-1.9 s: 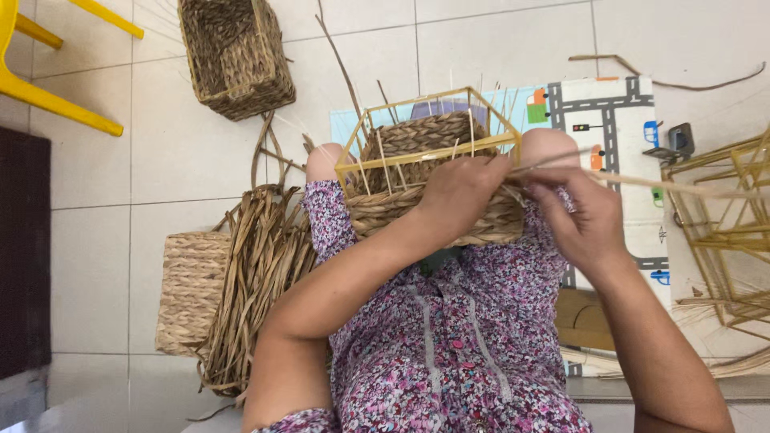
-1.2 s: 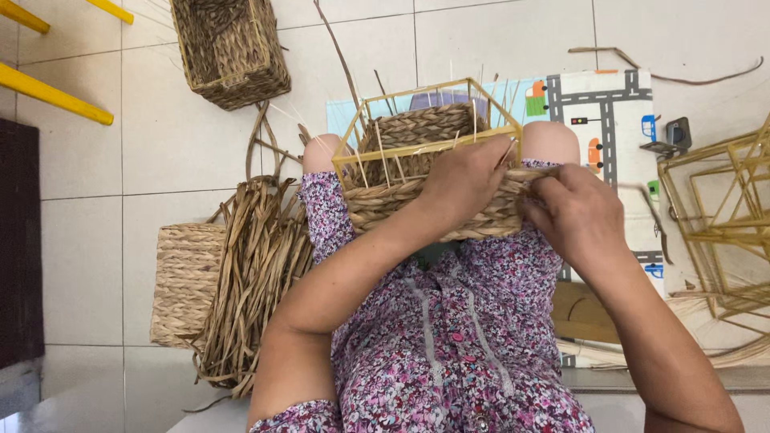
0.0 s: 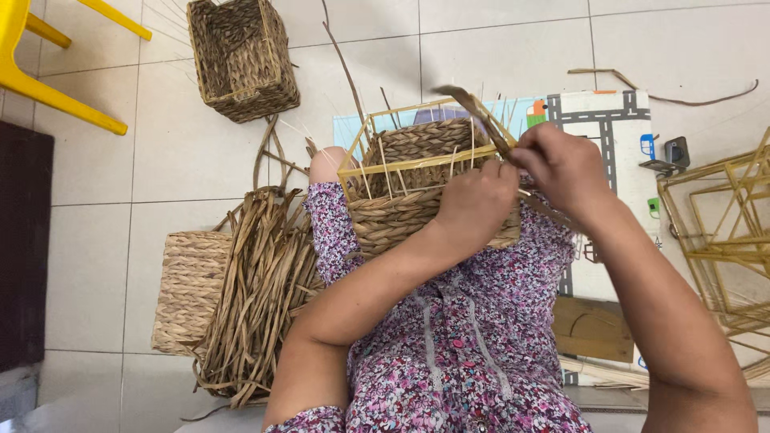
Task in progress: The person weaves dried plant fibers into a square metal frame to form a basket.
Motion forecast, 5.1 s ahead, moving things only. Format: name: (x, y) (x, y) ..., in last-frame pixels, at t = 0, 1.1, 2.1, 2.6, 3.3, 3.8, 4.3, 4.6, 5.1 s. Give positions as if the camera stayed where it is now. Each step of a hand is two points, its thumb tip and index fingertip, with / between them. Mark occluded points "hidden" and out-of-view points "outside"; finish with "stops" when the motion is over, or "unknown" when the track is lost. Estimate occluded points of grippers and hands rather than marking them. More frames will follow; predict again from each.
partly woven basket with yellow metal frame: (426, 180) (434, 183) (430, 177) (417, 179) (445, 215) (481, 192) (488, 187) stops
long dried fiber weaving strands: (499, 135) (553, 218) (606, 172) (618, 132) (546, 313) (518, 214) (524, 248) (498, 198) (515, 203)
left hand: (500, 186)/(501, 180) (508, 191)/(509, 185) (536, 169)/(540, 163) (499, 180)/(499, 180) (393, 280)/(396, 249) (378, 204)/(382, 194) (393, 209)/(393, 197) (398, 198)/(398, 192) (399, 198)/(394, 197)
right hand: (518, 151)/(526, 145) (563, 152)/(561, 134) (607, 199)/(590, 189) (560, 160)/(576, 162) (570, 164)/(553, 162) (579, 167)/(576, 162) (403, 213)/(396, 197) (413, 224)/(404, 213) (424, 210)/(421, 202)

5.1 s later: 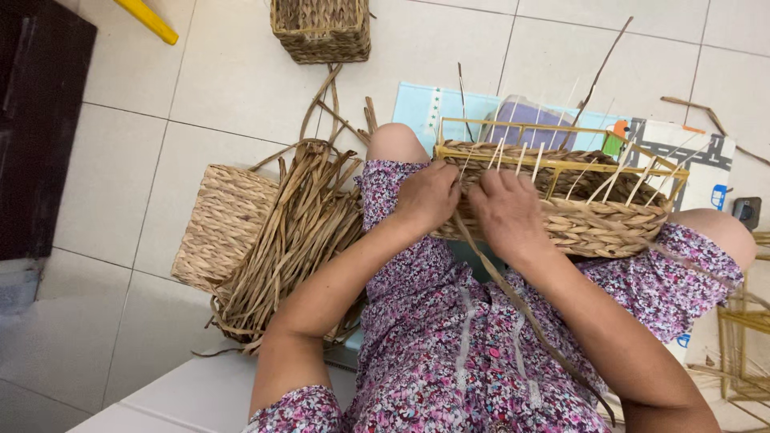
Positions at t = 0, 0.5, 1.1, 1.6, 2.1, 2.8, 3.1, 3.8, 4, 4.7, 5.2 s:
long dried fiber weaving strands: (590, 221) (598, 238) (596, 220) (599, 263) (566, 238) (555, 238) (601, 261) hidden hidden hidden hidden
flat dried fiber strip: hidden hidden hidden hidden hidden (293, 217) (278, 217) (493, 211) (529, 234) (606, 265) (627, 251)
left hand: (456, 184)/(451, 182) (474, 186)/(476, 181) (468, 190)/(472, 188) (474, 193)/(473, 191) (395, 149)/(389, 140) (303, 197)/(304, 198) (292, 174)/(293, 177) (351, 189)/(348, 180) (379, 192)/(379, 191) (487, 225)/(488, 219) (469, 199)/(467, 192)
right hand: (481, 204)/(480, 195) (477, 241)/(483, 232) (489, 192)/(490, 201) (520, 202)/(528, 184) (558, 227)/(567, 220) (543, 246)/(548, 228) (509, 245)/(513, 228) (553, 230)/(545, 219) (611, 247)/(611, 219) (501, 234)/(504, 222) (510, 205)/(512, 200)

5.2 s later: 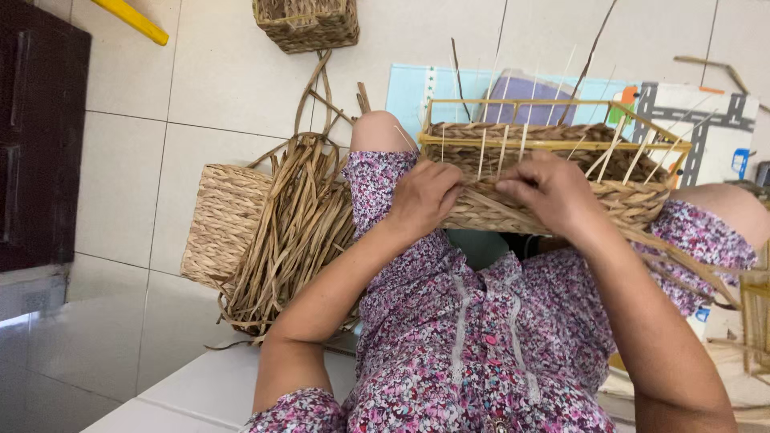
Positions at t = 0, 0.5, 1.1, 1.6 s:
flat dried fiber strip: (626, 231) (631, 238) (640, 242) (642, 228)
left hand: (459, 187)/(456, 180) (453, 192)/(464, 189) (463, 188)/(472, 187) (473, 183)/(479, 179)
right hand: (501, 190)/(504, 185) (473, 183)/(477, 176) (494, 220)/(498, 215) (513, 166)/(530, 160)

